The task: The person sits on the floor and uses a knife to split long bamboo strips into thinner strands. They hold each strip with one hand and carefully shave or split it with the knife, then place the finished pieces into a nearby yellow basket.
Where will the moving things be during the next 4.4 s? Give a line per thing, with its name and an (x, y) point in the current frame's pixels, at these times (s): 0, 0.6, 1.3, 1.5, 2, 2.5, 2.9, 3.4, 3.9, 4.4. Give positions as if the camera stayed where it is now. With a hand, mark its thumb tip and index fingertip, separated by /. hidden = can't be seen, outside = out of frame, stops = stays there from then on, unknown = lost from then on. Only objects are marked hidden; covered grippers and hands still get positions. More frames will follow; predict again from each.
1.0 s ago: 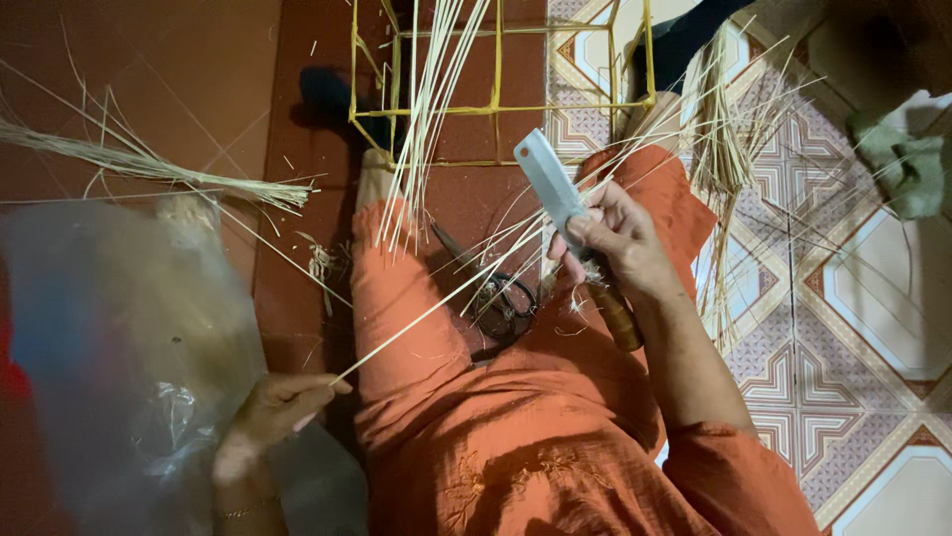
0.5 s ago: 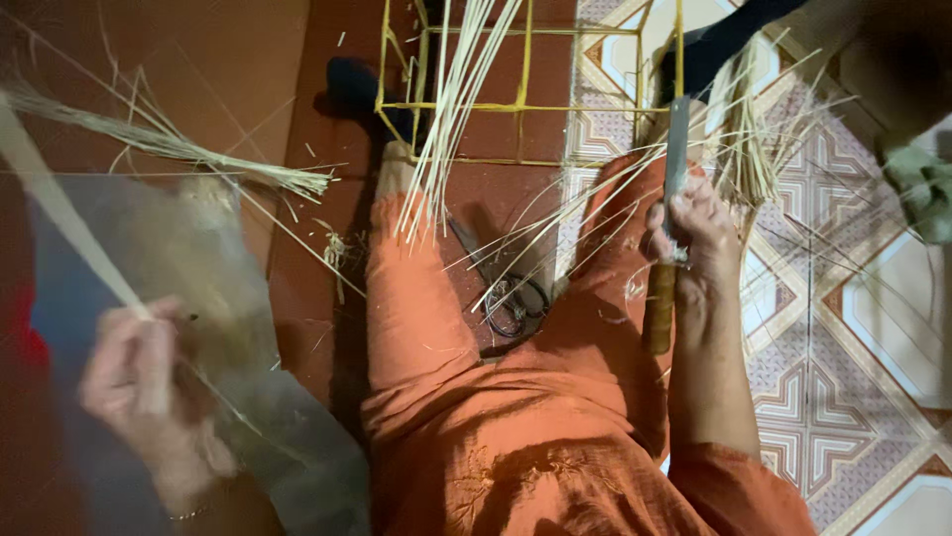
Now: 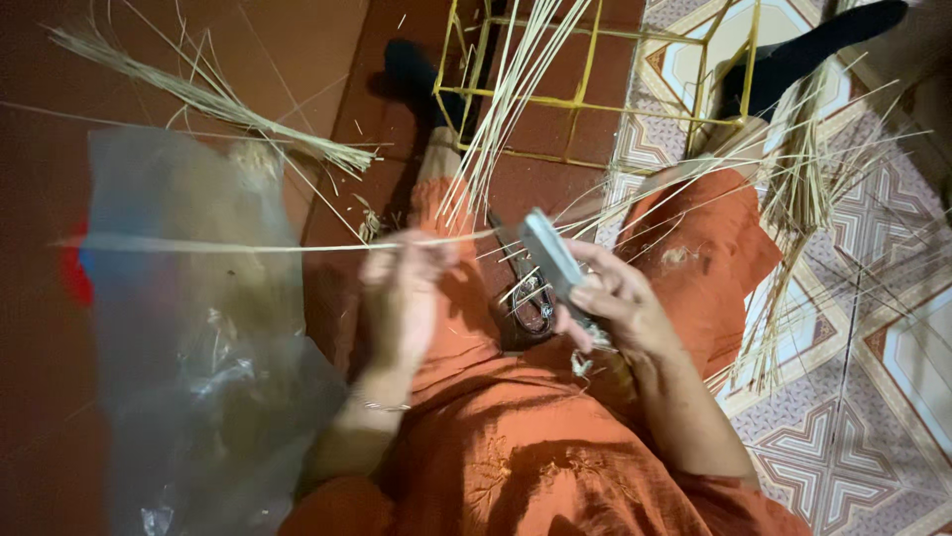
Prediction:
cleaver knife with wooden handle: (577, 295) (593, 285) (554, 324) (563, 317) (587, 304) (605, 294) (645, 280) (672, 268) (576, 318) (714, 256)
long thin bamboo strip: (327, 247) (585, 240) (647, 219) (650, 216) (650, 224) (650, 226) (616, 262) (610, 261) (663, 208) (629, 255)
left hand: (409, 245)/(425, 249) (495, 312)/(497, 296) (520, 317)/(529, 306) (515, 322)/(524, 308) (484, 341)/(495, 326) (460, 356)/(470, 342) (425, 373)/(435, 360) (408, 367)/(420, 357) (480, 314)/(488, 298) (457, 339)/(468, 329)
right hand: (577, 290)/(556, 247) (587, 268)/(582, 242) (546, 308)/(538, 295) (559, 300)/(553, 297) (585, 288)/(580, 283) (602, 279)/(599, 274) (646, 260)/(643, 258) (675, 242)/(673, 237) (574, 306)/(563, 274) (719, 229)/(724, 218)

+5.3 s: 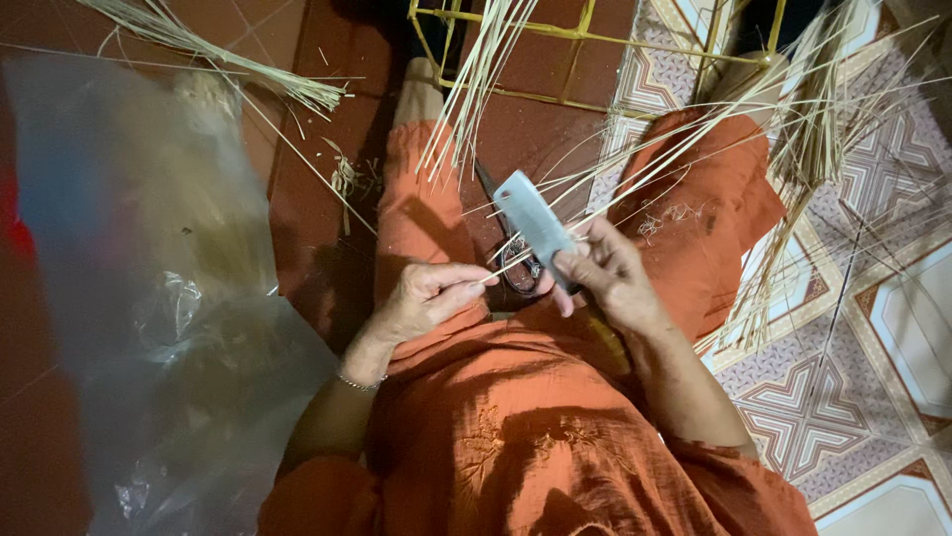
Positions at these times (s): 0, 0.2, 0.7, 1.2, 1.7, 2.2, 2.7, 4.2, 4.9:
cleaver knife with wooden handle: (568, 271) (589, 256) (623, 237) (606, 243) (646, 239) (772, 227) (607, 266) (612, 297) (663, 275)
long thin bamboo strip: (662, 167) (653, 182) (629, 197) (612, 202) (587, 219) (441, 192) outside hidden hidden
long thin bamboo strip: hidden hidden hidden hidden hidden hidden hidden (707, 169) (687, 201)
left hand: (478, 290)/(490, 278) (455, 296)/(468, 284) (400, 306)/(410, 299) (420, 319)/(431, 298) (390, 297)/(405, 289) (331, 267)/(340, 257) outside (569, 227)/(574, 229) (480, 287)/(487, 285)
right hand: (563, 253)/(559, 245) (584, 245)/(585, 233) (625, 218)/(625, 206) (602, 222)/(606, 217) (644, 214)/(645, 200) (794, 201)/(803, 196) (607, 234)/(611, 199) (618, 271)/(610, 230) (665, 237)/(670, 204)

